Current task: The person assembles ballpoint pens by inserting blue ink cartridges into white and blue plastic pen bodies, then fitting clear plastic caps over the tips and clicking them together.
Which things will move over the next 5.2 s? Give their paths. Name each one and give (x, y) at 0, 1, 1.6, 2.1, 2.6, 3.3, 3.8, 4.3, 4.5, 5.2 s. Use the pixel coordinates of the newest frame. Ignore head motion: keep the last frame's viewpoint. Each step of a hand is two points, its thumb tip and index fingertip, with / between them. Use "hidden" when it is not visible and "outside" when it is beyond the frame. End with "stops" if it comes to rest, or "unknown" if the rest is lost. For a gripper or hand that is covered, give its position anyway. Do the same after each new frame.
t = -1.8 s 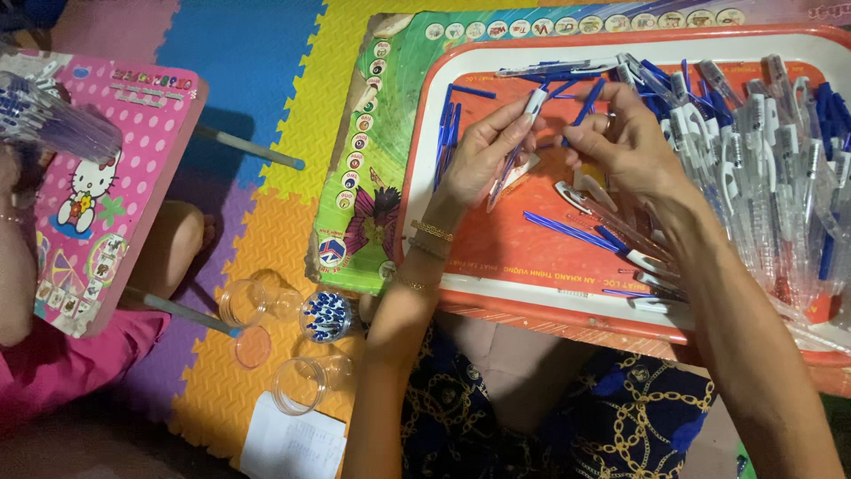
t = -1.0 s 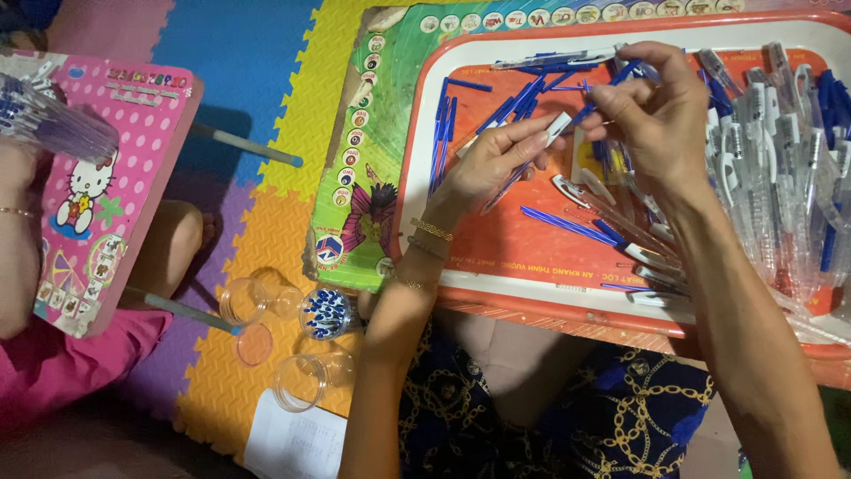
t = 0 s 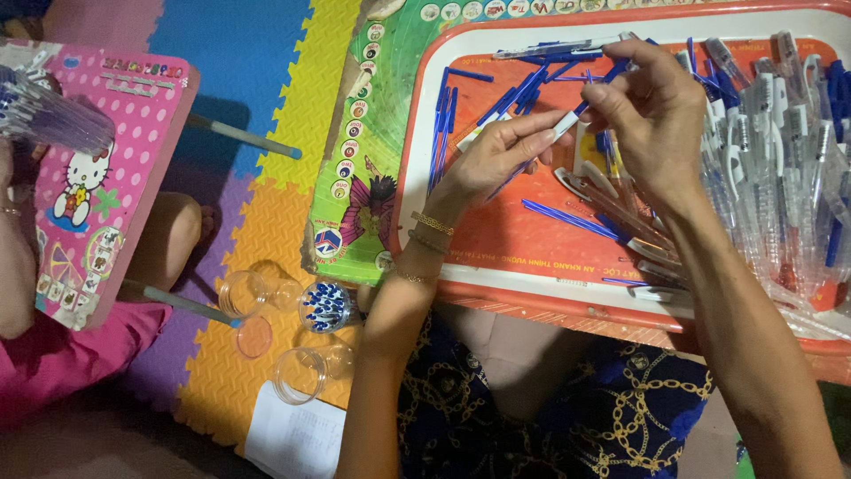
blue plastic pen insert tube: (601, 88) (598, 90) (594, 82) (554, 75) (561, 78) (567, 81) (570, 84) (573, 86) (573, 88) (540, 100)
left hand: (552, 135)/(571, 110) (551, 137)/(573, 116) (551, 132)/(570, 105) (535, 118)/(553, 89) (538, 116)/(557, 90) (536, 119)/(555, 94) (536, 125)/(558, 109) (539, 131)/(560, 115) (539, 130)/(560, 113) (530, 121)/(548, 106)
right hand: (592, 82)/(605, 56) (596, 78)/(609, 62) (585, 67)/(605, 53) (541, 68)/(562, 46) (561, 61)/(568, 69) (568, 63)/(573, 70) (575, 58)/(582, 71) (581, 52)/(586, 66) (583, 56)/(586, 66) (547, 83)/(550, 109)

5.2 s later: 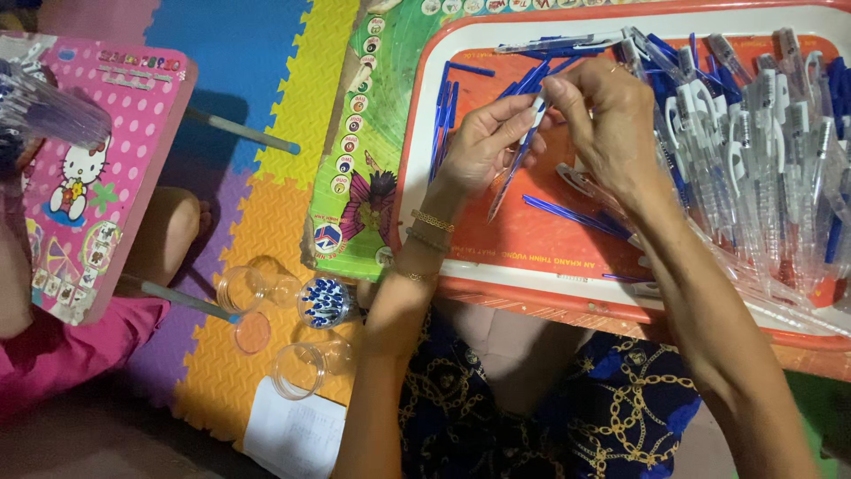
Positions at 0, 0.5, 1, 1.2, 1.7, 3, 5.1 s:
clear pen body with white clip: (519, 156) (527, 155) (526, 168) (526, 174) (522, 172) (528, 175) hidden
blue plastic pen insert tube: (544, 96) (562, 88) (565, 93) (570, 93) (569, 92) (581, 100) hidden
left hand: (534, 117)/(552, 102) (540, 119)/(558, 107) (540, 128)/(563, 98) (541, 134)/(564, 95) (538, 139)/(560, 99) (544, 149)/(568, 113) (339, 310)/(332, 297)
right hand: (551, 79)/(554, 105) (568, 64)/(559, 78) (571, 64)/(564, 94) (574, 59)/(570, 90) (576, 65)/(565, 70) (582, 54)/(596, 65) unknown

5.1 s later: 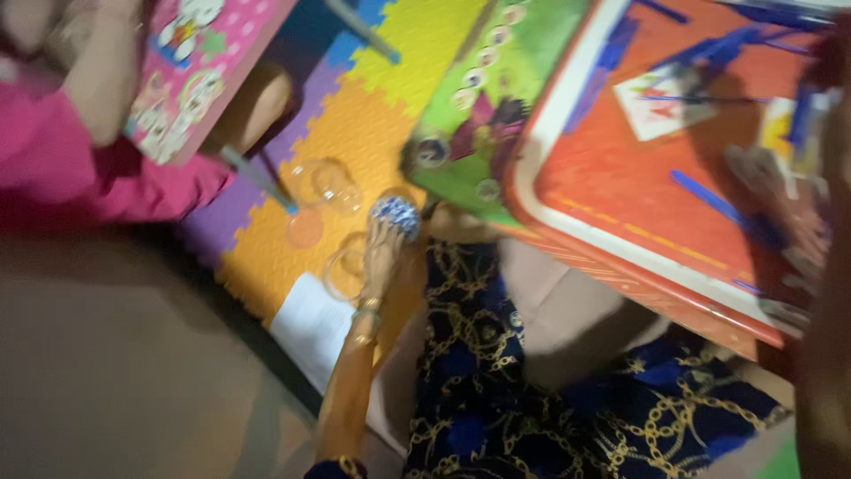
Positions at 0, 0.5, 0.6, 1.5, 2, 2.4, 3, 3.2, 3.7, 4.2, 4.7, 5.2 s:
thin blue ink cartridge: hidden hidden hidden (828, 143) outside outside outside outside outside (784, 137) (739, 23) (731, 14)
left hand: (400, 231)/(397, 217) (407, 218)/(376, 194) (417, 228)/(389, 196) (581, 139)/(593, 143) (733, 187)/(725, 195) (723, 183)/(722, 197) (764, 173)/(778, 167) (761, 171)/(769, 169) (757, 173)/(769, 166) (761, 153)/(778, 143) (745, 76)/(747, 64) (743, 67)/(741, 56)

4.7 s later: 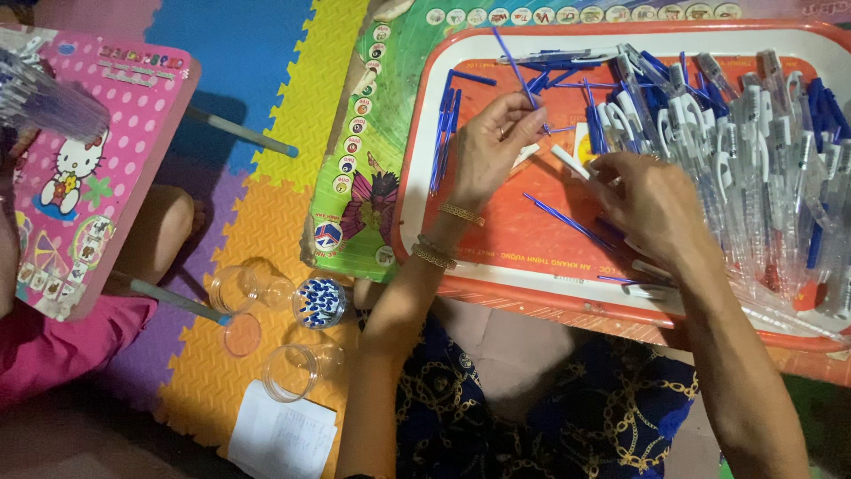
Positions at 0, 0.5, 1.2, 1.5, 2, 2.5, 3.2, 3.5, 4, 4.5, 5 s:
thin blue ink cartridge: (523, 82) (514, 78) (564, 132) hidden hidden hidden hidden hidden hidden hidden hidden
clear pen body with white clip: (601, 190) (593, 180) (577, 161) (519, 125) (508, 133) (502, 145) (517, 161) (524, 162) (523, 157) stops
blue plastic pen insert tube: hidden hidden hidden hidden hidden (562, 132) (605, 96) (608, 96) (611, 102) (604, 108) (602, 109)
left hand: (543, 119)/(543, 109) (538, 113)/(536, 104) (569, 136)/(574, 100) (509, 100)/(515, 57) (514, 101)/(520, 76) (548, 128)/(547, 112) (547, 139)/(559, 110) (552, 148)/(564, 115) (555, 156)/(565, 125) stops
right hand: (588, 182)/(593, 171) (589, 178)/(591, 165) (570, 165)/(575, 146) (546, 127)/(543, 125) (541, 137)/(549, 116) (559, 137)/(555, 129) (621, 89)/(616, 77) (630, 84)/(627, 72) (630, 87)/(623, 71) (609, 99)/(606, 85) (606, 100)/(623, 86)

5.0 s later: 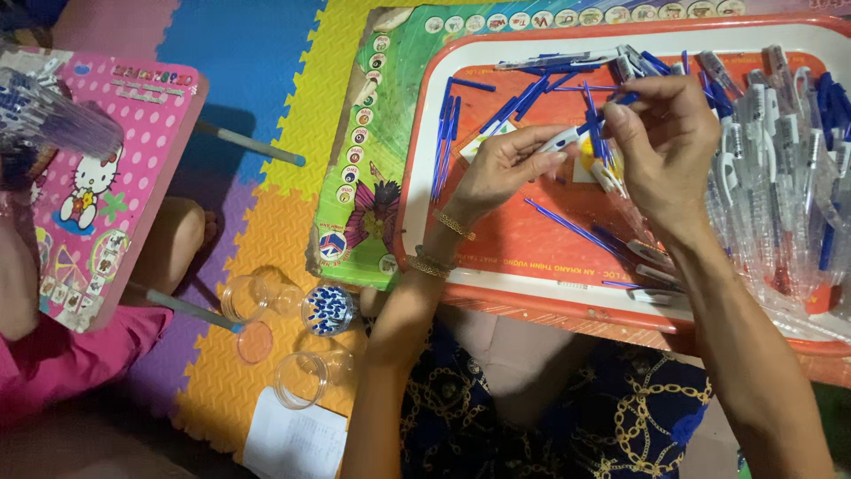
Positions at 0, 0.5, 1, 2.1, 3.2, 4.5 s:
clear pen body with white clip: (528, 160) (529, 159) (529, 157) (223, 292) hidden hidden
blue plastic pen insert tube: (606, 113) (605, 116) (591, 120) (166, 284) hidden hidden
thin blue ink cartridge: hidden hidden hidden hidden (558, 225) (596, 123)
left hand: (562, 158)/(574, 127) (563, 159)/(574, 127) (563, 157)/(573, 125) (219, 275)/(202, 283) (331, 210)/(331, 201) (518, 194)/(515, 200)
right hand: (610, 104)/(627, 89) (608, 106)/(624, 92) (593, 114)/(606, 101) (574, 128)/(567, 122) (556, 226)/(532, 206) (597, 139)/(588, 109)

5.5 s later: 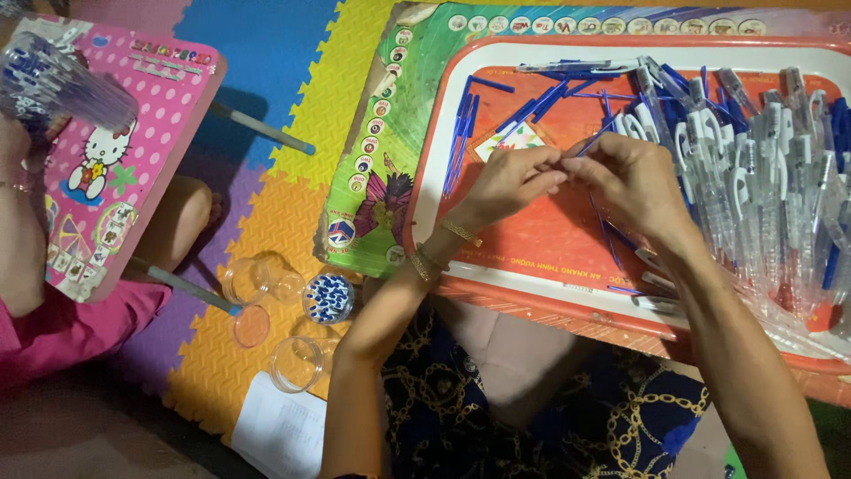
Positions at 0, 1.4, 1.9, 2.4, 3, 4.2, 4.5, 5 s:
thin blue ink cartridge: (594, 138) (564, 100) (638, 137) (578, 165) (570, 179) (537, 66) (538, 70) (606, 85)
clear pen body with white clip: hidden (624, 151) (731, 122) (623, 182) (602, 193) (603, 163) (604, 162) (617, 151)
left hand: (563, 175)/(569, 168) (567, 102)/(571, 90) (578, 167)/(589, 163) (554, 165)/(565, 159) (563, 190)/(559, 189) (563, 115)/(561, 114) (561, 113)/(558, 112) (602, 123)/(617, 102)
right hand: (570, 160)/(570, 162) (608, 136)/(619, 128) (680, 90)/(670, 108) (616, 180)/(583, 162) (578, 181)/(584, 175) (574, 162)/(579, 125) (573, 159)/(578, 126) (589, 144)/(587, 144)

